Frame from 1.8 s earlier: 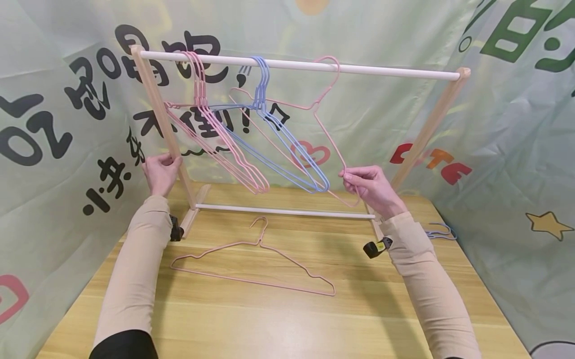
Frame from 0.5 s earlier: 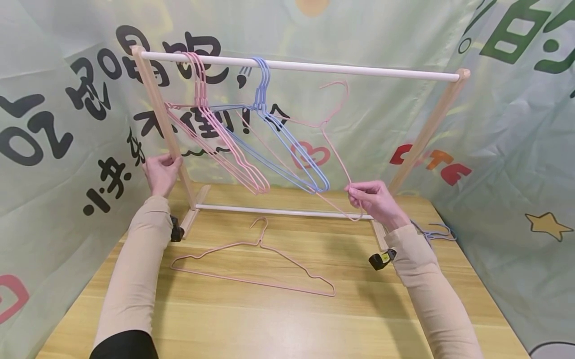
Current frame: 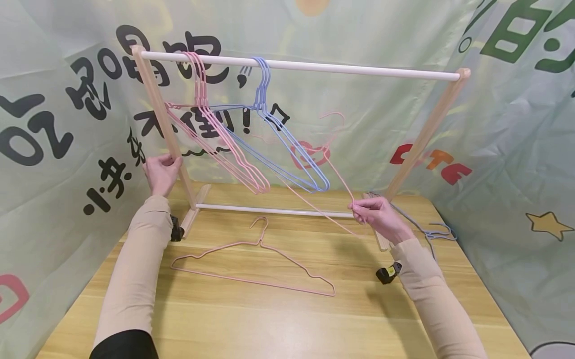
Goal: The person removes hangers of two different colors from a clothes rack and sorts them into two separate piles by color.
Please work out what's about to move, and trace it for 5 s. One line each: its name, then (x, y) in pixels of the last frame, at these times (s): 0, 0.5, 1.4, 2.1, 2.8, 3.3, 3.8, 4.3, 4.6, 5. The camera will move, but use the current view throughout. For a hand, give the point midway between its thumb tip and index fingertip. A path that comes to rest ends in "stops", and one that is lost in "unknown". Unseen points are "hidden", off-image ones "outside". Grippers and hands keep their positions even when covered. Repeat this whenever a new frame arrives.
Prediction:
pink wire hanger: (313, 173) (317, 200) (308, 240) (288, 266) (268, 273) (259, 273) (255, 274) stops
right hand: (358, 209) (362, 229) (355, 257) (344, 271) (325, 276) (316, 278) (312, 274) (313, 270) (315, 269) (321, 251)

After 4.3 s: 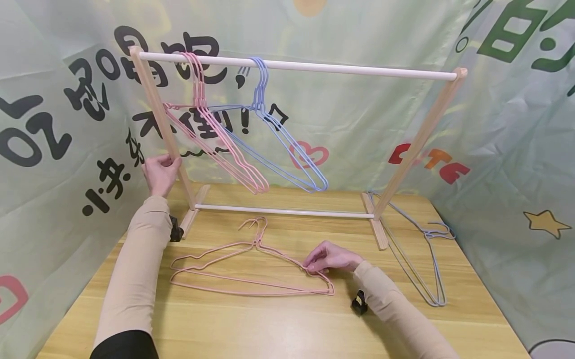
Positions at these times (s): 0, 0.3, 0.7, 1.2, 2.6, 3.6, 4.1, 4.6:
blue wire hanger: (268, 138) (268, 138) (268, 138) (268, 138) (285, 137) (303, 133) (306, 128) (308, 126)
right hand: (312, 270) (314, 269) (320, 251) (323, 189) (336, 174) (350, 182) (354, 180) (356, 179)

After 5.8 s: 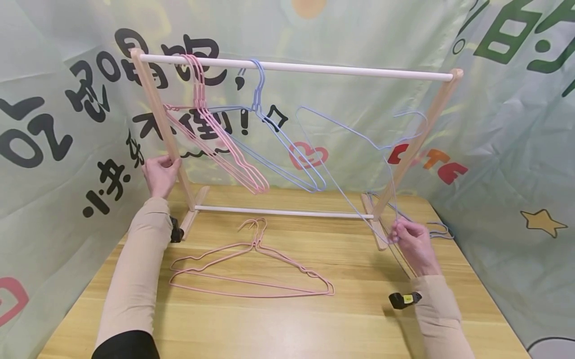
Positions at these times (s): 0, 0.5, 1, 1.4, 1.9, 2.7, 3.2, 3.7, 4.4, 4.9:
blue wire hanger: (360, 168) (421, 181) (460, 188) (466, 194) (450, 210) (429, 235) (417, 244) stops
right hand: (401, 226) (448, 253) (471, 268) (478, 270) (470, 271) (451, 280) (447, 283) (444, 265) (347, 186) (312, 166)

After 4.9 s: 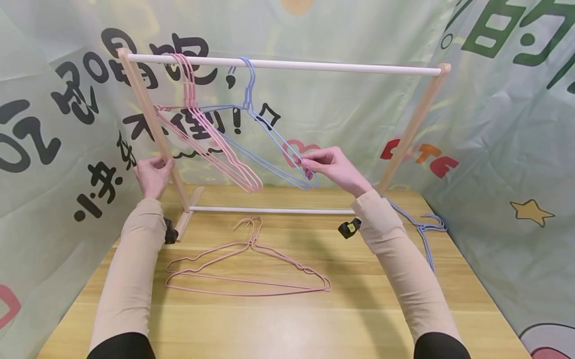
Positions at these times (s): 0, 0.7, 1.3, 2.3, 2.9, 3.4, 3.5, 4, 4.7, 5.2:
blue wire hanger: (256, 137) (274, 137) (308, 138) (336, 138) (350, 137) (358, 134) (359, 132) (359, 127) (363, 144) (381, 156)
right hand: (304, 164) (327, 172) (362, 175) (390, 180) (404, 184) (407, 187) (407, 186) (408, 184) (411, 200) (421, 216)

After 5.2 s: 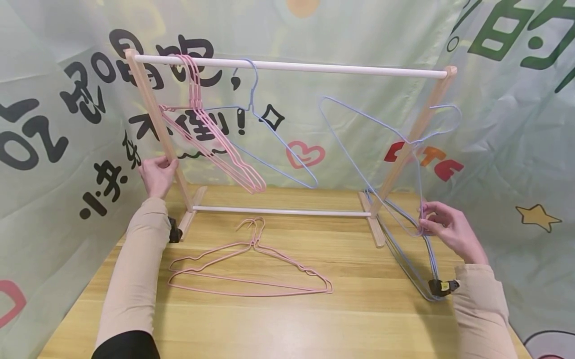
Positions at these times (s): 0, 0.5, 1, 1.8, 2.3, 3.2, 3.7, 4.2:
blue wire hanger: (385, 159) (414, 170) (439, 181) (458, 192) (454, 196) (425, 230) (419, 235) (414, 240)
right hand: (425, 219) (439, 237) (454, 252) (462, 262) (462, 266) (451, 275) (448, 279) (445, 282)

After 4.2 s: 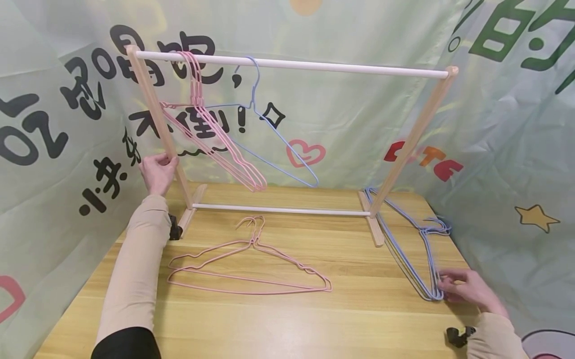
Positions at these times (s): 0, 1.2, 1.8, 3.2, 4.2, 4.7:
blue wire hanger: (257, 135) (256, 135) (252, 136) (249, 128) (245, 131) (263, 144)
right hand: (444, 281) (315, 173) (305, 180) (303, 182) (300, 188) (317, 202)

